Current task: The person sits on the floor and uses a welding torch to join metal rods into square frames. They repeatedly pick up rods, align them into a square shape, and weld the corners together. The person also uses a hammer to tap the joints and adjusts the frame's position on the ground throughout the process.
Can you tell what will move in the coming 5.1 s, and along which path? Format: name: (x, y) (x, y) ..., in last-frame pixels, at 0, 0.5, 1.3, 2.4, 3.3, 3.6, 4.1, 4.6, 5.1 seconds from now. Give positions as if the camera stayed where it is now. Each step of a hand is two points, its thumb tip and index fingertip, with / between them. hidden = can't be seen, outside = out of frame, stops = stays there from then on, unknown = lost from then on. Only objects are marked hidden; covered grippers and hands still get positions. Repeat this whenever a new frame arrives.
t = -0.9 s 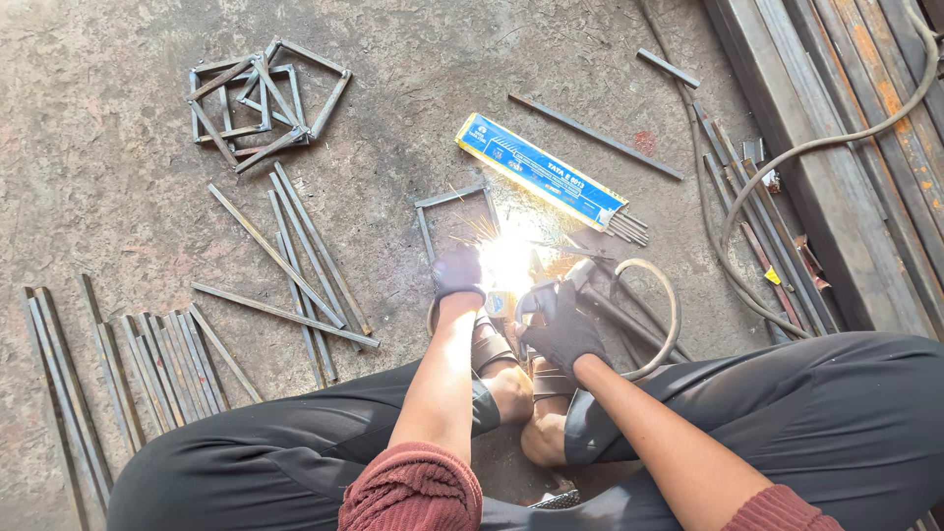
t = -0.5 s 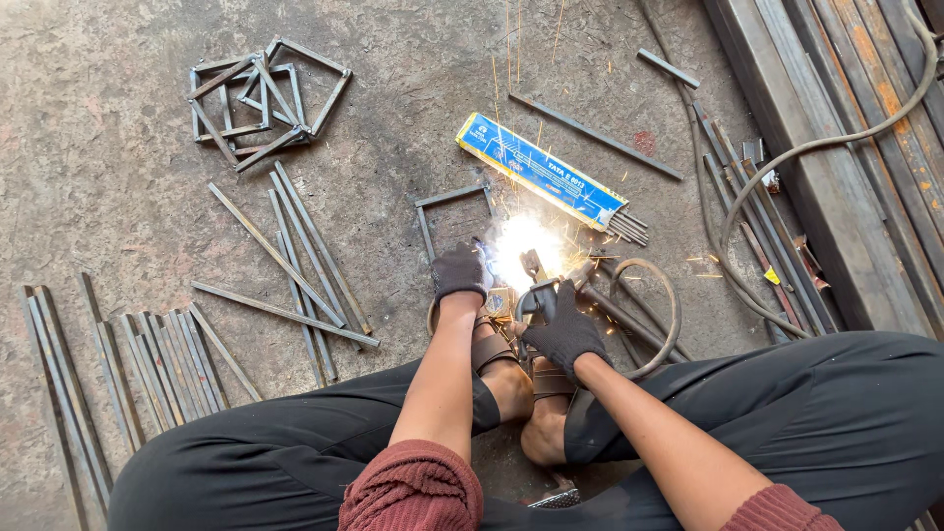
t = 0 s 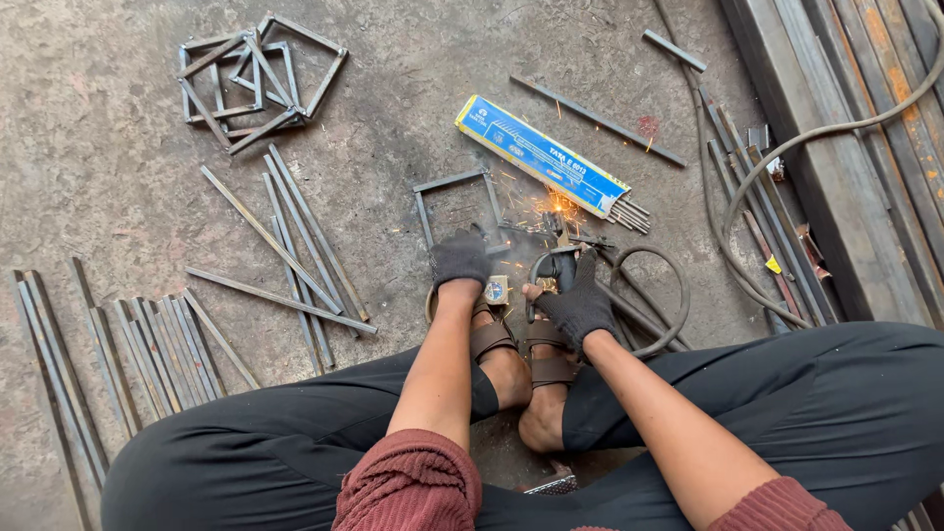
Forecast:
square metal rod frame: (459, 217) (457, 220) (447, 268) (440, 266) (392, 231) (382, 222) (379, 208) (382, 207) (377, 213)
black welding electrode holder: (563, 265) (554, 268) (564, 263) (549, 272) (565, 227) (510, 210) (435, 204) (434, 206) (429, 210)
left hand: (485, 250)/(475, 241) (473, 252)/(470, 239) (409, 204)/(393, 178) (404, 205)/(405, 198) (460, 182)/(448, 155) (464, 184)/(457, 156) (473, 192)/(466, 164) stops
right hand: (522, 292)/(594, 245) (517, 299)/(584, 245) (520, 289)/(579, 234) (511, 303)/(574, 245) (532, 254)/(565, 225) (484, 255)/(519, 207) (425, 253)/(450, 167) (422, 253)/(441, 167) (417, 253)/(433, 170)

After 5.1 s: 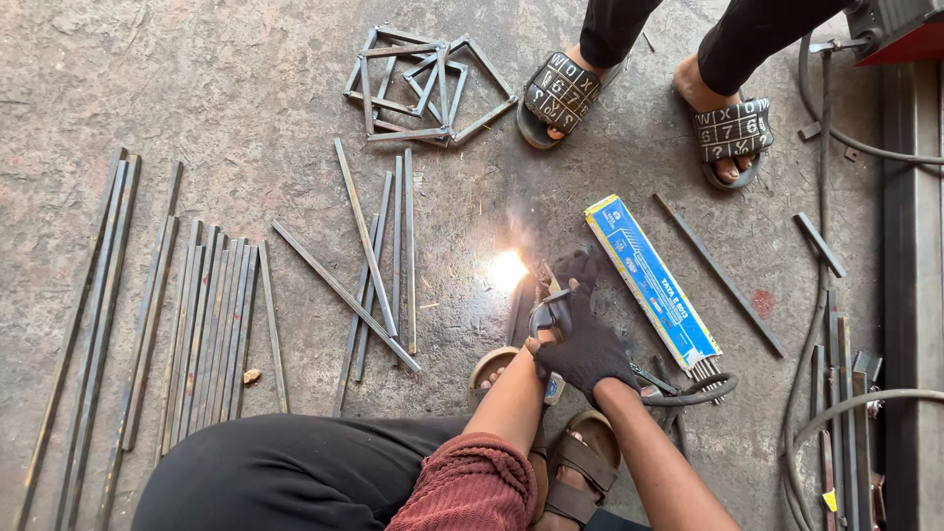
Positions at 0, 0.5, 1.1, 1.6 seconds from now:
square metal rod frame: (549, 314) (553, 322) (564, 473) (564, 473)
black welding electrode holder: (558, 310) (671, 303) (777, 450) (805, 420)
left hand: (588, 298)/(594, 268) (591, 284)/(596, 255) (585, 335)/(600, 308) (413, 226)/(391, 156)
right hand: (528, 347)/(579, 274) (632, 320)/(716, 302) (783, 396)/(886, 377) outside

